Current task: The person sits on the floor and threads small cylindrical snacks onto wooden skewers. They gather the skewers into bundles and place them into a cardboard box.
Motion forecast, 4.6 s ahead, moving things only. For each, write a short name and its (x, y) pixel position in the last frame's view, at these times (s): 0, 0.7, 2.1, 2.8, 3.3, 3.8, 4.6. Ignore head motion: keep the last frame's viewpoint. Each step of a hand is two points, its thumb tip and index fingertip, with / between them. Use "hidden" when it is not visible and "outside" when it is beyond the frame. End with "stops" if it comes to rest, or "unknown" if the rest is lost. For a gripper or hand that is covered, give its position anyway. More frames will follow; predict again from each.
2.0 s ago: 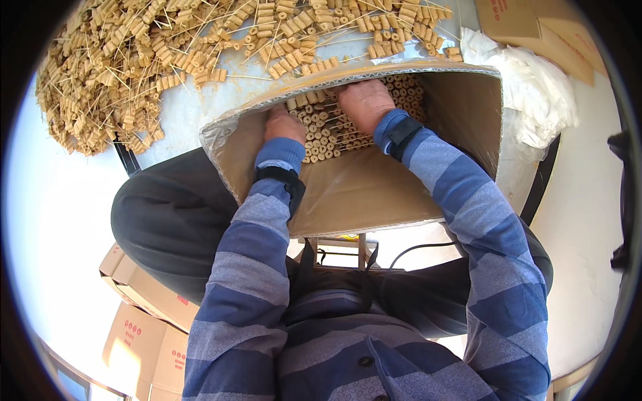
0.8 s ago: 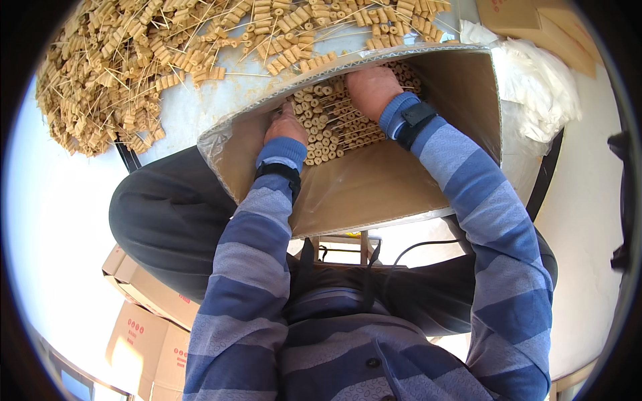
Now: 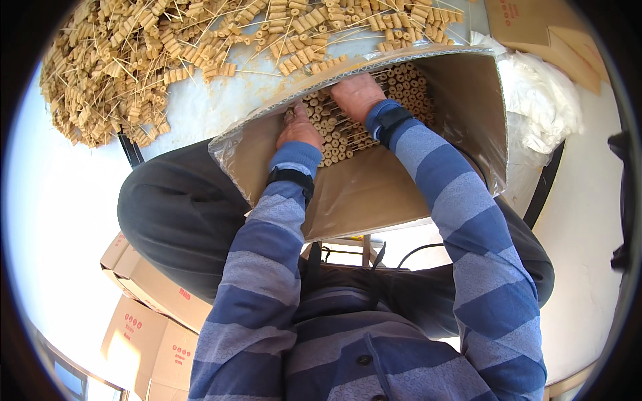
open cardboard box with plastic lining: (361, 143) (361, 143) (361, 143) (361, 143) (377, 146) (369, 156) (353, 151)
left hand: (310, 135)/(292, 99) (317, 129)/(311, 101) (321, 129)/(317, 101) (312, 125)/(299, 90) (264, 134)/(258, 115) (243, 117)/(232, 92) (245, 95)/(237, 66)
right hand: (338, 91)/(336, 90) (337, 89)/(336, 87) (339, 89)/(338, 85) (338, 93)/(328, 86) (355, 97)/(351, 95) (338, 117)/(344, 117) (344, 150)/(355, 144)

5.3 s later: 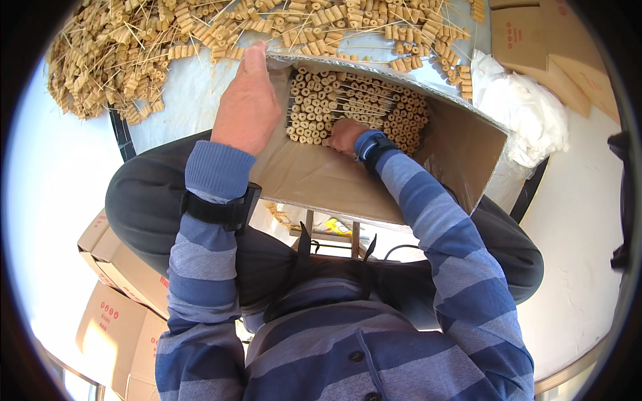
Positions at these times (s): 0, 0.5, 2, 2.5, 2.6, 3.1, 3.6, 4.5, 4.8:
open cardboard box with plastic lining: (369, 138) (371, 133) (385, 121) (365, 116) (367, 115) (370, 119) (378, 136) (384, 229) (384, 229)
bundle of snack skewers: hidden hidden hidden hidden hidden (410, 39) outside hidden (452, 92)
left hand: (261, 80)/(261, 47) (265, 75)/(263, 44) (304, 87)/(316, 54) (305, 101)/(311, 81) (306, 104)/(312, 84) (309, 102)/(311, 89) (325, 48)/(324, 28) unknown
right hand: (333, 140)/(342, 145) (327, 107)/(337, 99) (409, 60)/(401, 44) (389, 65)/(385, 29) (393, 62)/(391, 31) (399, 46)/(399, 44) outside (568, 90)/(557, 69) (492, 164)/(486, 136)

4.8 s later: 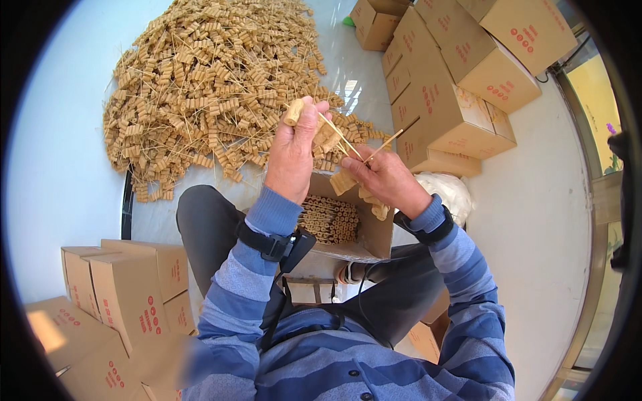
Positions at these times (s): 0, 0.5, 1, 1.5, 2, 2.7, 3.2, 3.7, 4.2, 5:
bundle of snack skewers: (329, 145) (363, 170) (311, 218) (301, 246) (276, 235) (262, 226) (263, 236) (261, 239) (245, 237) (286, 250)
left hand: (307, 106)/(313, 98) (246, 143)/(264, 142) (269, 196)/(308, 178) (267, 227)/(306, 223) (241, 214)/(275, 215) (224, 207)/(255, 195) (228, 213)/(265, 197) (233, 223)/(262, 206) (228, 227)/(241, 205) (247, 244)/(280, 216)
right hand: (348, 163)/(351, 166) (378, 165)/(370, 159) (337, 267)/(319, 256) (317, 295)/(300, 284) (318, 291)/(298, 284) (322, 308)/(302, 296) (316, 320)/(294, 310) (317, 325)/(300, 315) (348, 296)/(345, 279) (329, 269)/(324, 248)

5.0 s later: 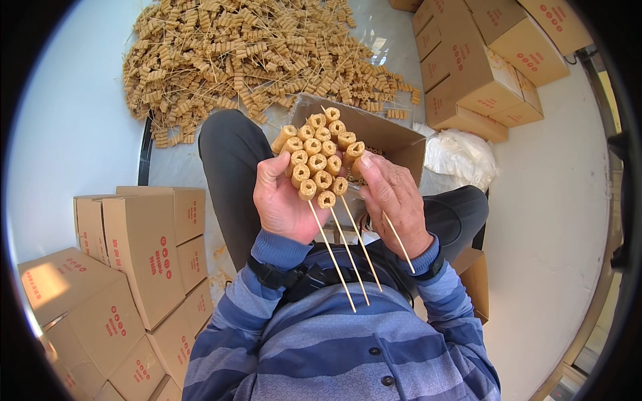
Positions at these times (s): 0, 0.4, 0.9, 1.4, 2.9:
bundle of snack skewers: (319, 162) (316, 169) (256, 136) (279, 131) (300, 151)
single snack skewer: hidden hidden (357, 156) (354, 166) (338, 153)
left hand: (278, 153)/(314, 130) (280, 152)/(328, 132) (222, 129)/(258, 107) (245, 122)/(290, 114) (270, 148)/(300, 120)
right hand: (362, 191)/(363, 157) (351, 201)/(350, 169) (394, 147)/(396, 136) (368, 185)/(374, 186) (362, 192)/(357, 207)

